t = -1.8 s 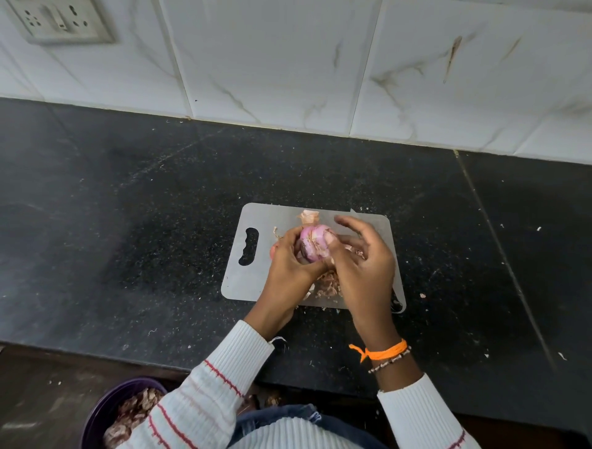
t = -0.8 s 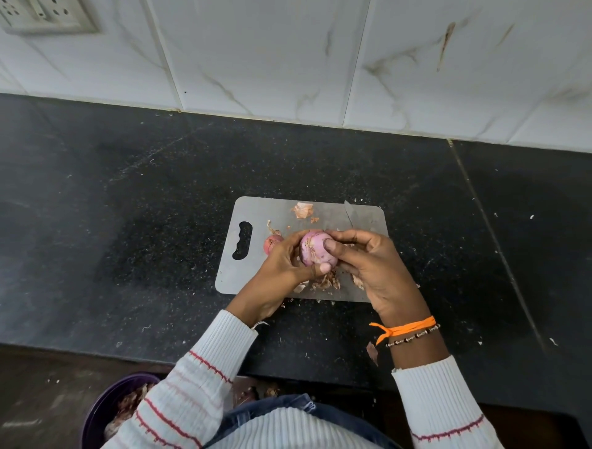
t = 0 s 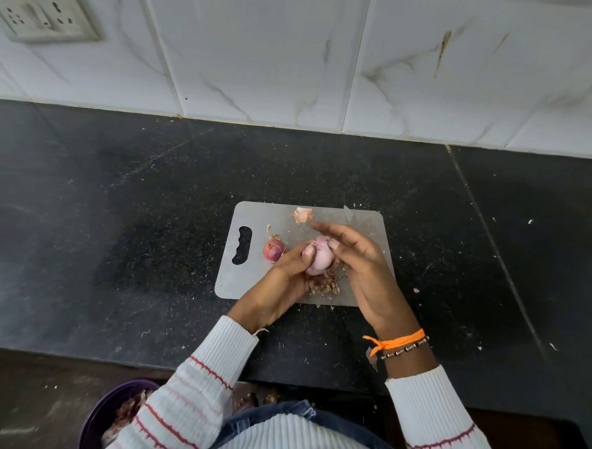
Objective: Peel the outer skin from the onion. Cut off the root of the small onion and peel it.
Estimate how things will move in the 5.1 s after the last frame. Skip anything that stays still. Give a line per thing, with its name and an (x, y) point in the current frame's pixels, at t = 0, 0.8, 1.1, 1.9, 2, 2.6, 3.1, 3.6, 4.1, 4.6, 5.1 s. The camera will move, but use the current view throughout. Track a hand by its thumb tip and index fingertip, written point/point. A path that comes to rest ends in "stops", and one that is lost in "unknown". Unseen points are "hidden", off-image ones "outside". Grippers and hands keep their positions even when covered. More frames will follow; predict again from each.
large split pink onion: (320, 256) (319, 260) (315, 258) (314, 249) (317, 251) (346, 243) (378, 220) (374, 226) stops
small red onion: (274, 250) (274, 250) (274, 250) (274, 250) (274, 250) (274, 250) (274, 250) (278, 246) (269, 237) (266, 234) (279, 238)
black-handled knife: (350, 218) (350, 218) (350, 218) (350, 218) (350, 218) (350, 218) (350, 218) (370, 235) (324, 240) (305, 236) (293, 257)
pile of onion peels: (324, 282) (324, 282) (324, 282) (324, 282) (324, 282) (324, 282) (324, 282) (324, 282) (304, 259) (283, 265) (285, 270)
left hand: (317, 248)/(334, 245) (314, 253)/(334, 250) (315, 250)/(328, 253) (301, 234)/(316, 228) (298, 236)/(316, 222) (318, 245)/(327, 237) (340, 242)/(355, 241) (277, 263)/(275, 234) (273, 254)/(265, 231) (271, 249)/(263, 224) (273, 256)/(281, 222)
right hand: (326, 242)/(314, 227) (353, 226)/(344, 242) (318, 240)/(325, 242) (312, 250)/(313, 232) (316, 257)/(314, 229) (362, 237)/(343, 237) (369, 227)/(390, 213) (376, 251)/(376, 245) (324, 265)/(330, 242) (317, 259)/(319, 241) (309, 276)/(309, 257)

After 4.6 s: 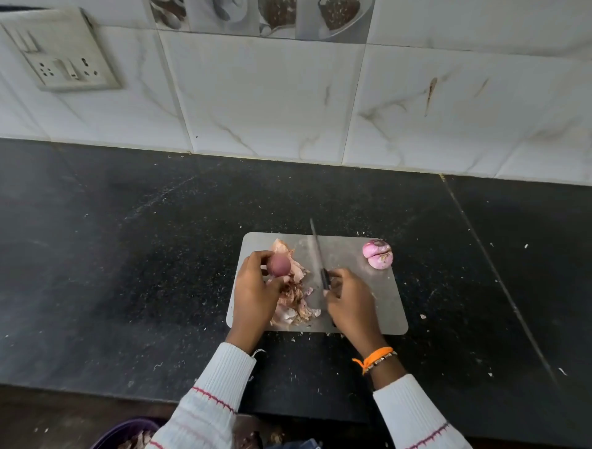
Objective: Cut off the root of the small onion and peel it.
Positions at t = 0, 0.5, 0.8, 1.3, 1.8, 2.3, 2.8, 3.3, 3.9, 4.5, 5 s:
small red onion: (278, 265) (290, 268) (312, 271) (331, 278) (334, 280) (337, 278) (339, 280) (337, 279) (339, 279) (335, 276) (337, 282)
black-handled knife: (323, 268) (311, 288) (348, 282) (357, 286) (359, 286) (367, 288) (371, 287) (360, 282) (353, 268) (366, 272) (364, 279)
pile of onion peels: (293, 294) (295, 299) (282, 280) stops
left hand: (281, 278)/(273, 255) (283, 285)/(290, 252) (312, 283)/(310, 257) (324, 285)/(329, 263) (337, 284)/(332, 265) (338, 282)/(334, 264) (339, 285)/(335, 267) (338, 284)/(336, 267) (340, 284)/(336, 268) (335, 280)/(331, 263) (340, 289)/(338, 273)
right hand: (326, 287)/(327, 270) (319, 305)/(317, 286) (346, 299)/(337, 289) (350, 301)/(344, 293) (359, 299)/(346, 299) (371, 301)/(357, 295) (366, 302)/(362, 279) (351, 313)/(361, 276) (349, 303)/(356, 269) (363, 285)/(357, 268) (367, 296)/(354, 298)

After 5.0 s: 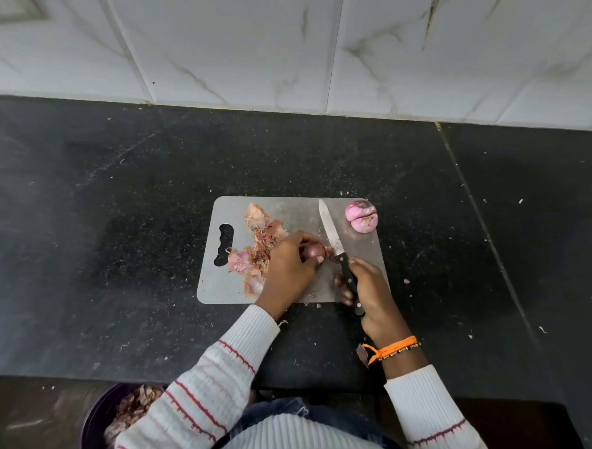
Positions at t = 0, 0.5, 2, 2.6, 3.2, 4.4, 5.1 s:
black-handled knife: (339, 252) (345, 249) (340, 250) (352, 216) (358, 224) (335, 266) (332, 256)
left hand: (319, 256)/(317, 240) (317, 247)/(320, 234) (316, 253)/(312, 227) (320, 253)/(323, 238) (305, 238)/(310, 240) (315, 253)/(313, 232) (311, 254)/(321, 257)
right hand: (348, 263)/(334, 266) (354, 259)/(330, 258) (337, 261)/(338, 244) (330, 242)/(344, 223) (334, 242)/(342, 230) (334, 281)/(337, 248) (330, 284)/(341, 241)

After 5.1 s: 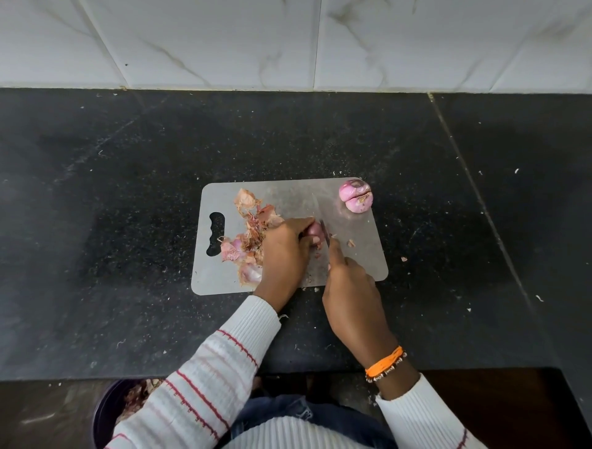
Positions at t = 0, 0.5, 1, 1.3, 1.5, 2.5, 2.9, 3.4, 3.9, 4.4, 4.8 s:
small red onion: (315, 231) (314, 230) (314, 230) (314, 230) (315, 230) (304, 228) (309, 240) (301, 249) (290, 224) (287, 219) (285, 216)
black-handled knife: (327, 239) (324, 231) (327, 235) (326, 236) (325, 232) (335, 235) (340, 214) (321, 204) (321, 200) (308, 225) (303, 237)
left hand: (306, 238)/(316, 240) (308, 233)/(311, 216) (310, 234)/(310, 216) (309, 235)/(312, 221) (309, 238)/(315, 224) (301, 229)/(302, 215) (303, 233)/(309, 220) (297, 233)/(308, 249) (281, 207)/(303, 223) (281, 209)/(294, 219) (284, 204)/(293, 207)
right hand: (327, 267)/(336, 223) (329, 251)/(329, 220) (330, 261)/(335, 221) (328, 266)/(335, 224) (331, 255)/(331, 217) (332, 246)/(331, 240) (322, 233)/(327, 218) (313, 233)/(316, 212) (319, 219)/(319, 207) (317, 244)/(313, 211) (313, 254)/(305, 224)

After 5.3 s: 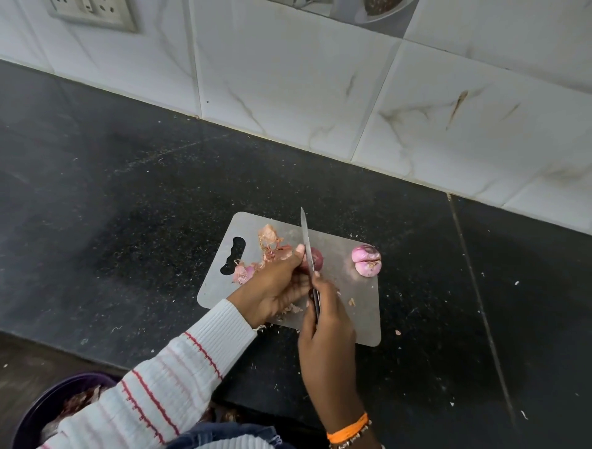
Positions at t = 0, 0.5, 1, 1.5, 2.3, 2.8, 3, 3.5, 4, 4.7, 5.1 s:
small red onion: (313, 260) (311, 262) (320, 259) (319, 260) (309, 273) (315, 268) (322, 266) (318, 267) (329, 265) stops
black-handled knife: (312, 271) (329, 272) (316, 290) stops
left hand: (306, 245)/(319, 262) (308, 259)/(314, 257) (318, 251)/(322, 255) (310, 252)/(321, 255) (301, 259)/(318, 267) (298, 256)/(312, 269) (317, 262)/(325, 265) (307, 252)/(308, 267) (319, 257)/(324, 252) (319, 273)/(319, 261) (328, 268)/(321, 258)
right hand: (306, 303)/(308, 273) (328, 293)/(331, 272) (319, 251)/(322, 244) (333, 254)/(334, 254) (299, 283)/(306, 256) (315, 272)/(320, 252) (319, 269)/(327, 254) (310, 278)/(320, 258) (336, 262)/(329, 248) (331, 265)/(328, 251) (330, 268)/(334, 252)

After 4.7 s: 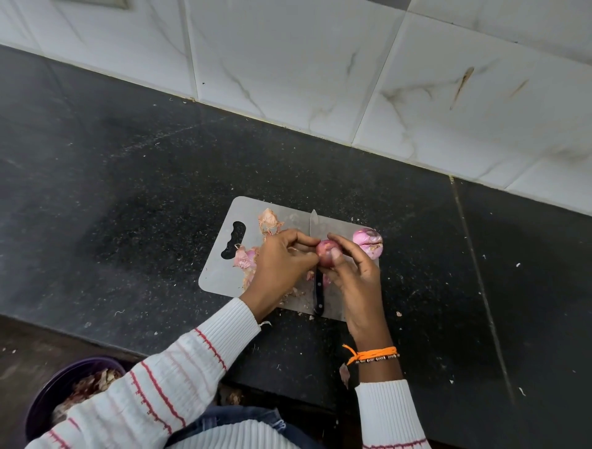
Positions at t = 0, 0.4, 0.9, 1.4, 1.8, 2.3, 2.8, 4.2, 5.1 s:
small red onion: (327, 253) (327, 250) (322, 257) (333, 252) (338, 250) (334, 255) (335, 259) (341, 255) (341, 252)
left hand: (320, 255)/(320, 244) (329, 250)/(322, 241) (311, 238)/(311, 245) (303, 242)/(313, 239) (328, 244)/(332, 233) (327, 256)/(329, 246) (317, 248)/(322, 236) (317, 252)/(325, 248) (338, 254)/(341, 233)
right hand: (332, 248)/(329, 234) (331, 251)/(335, 235) (323, 252)/(327, 241) (342, 253)/(336, 235) (345, 254)/(341, 235) (340, 258)/(339, 238) (342, 261)/(340, 243) (350, 259)/(345, 238) (357, 256)/(345, 247)

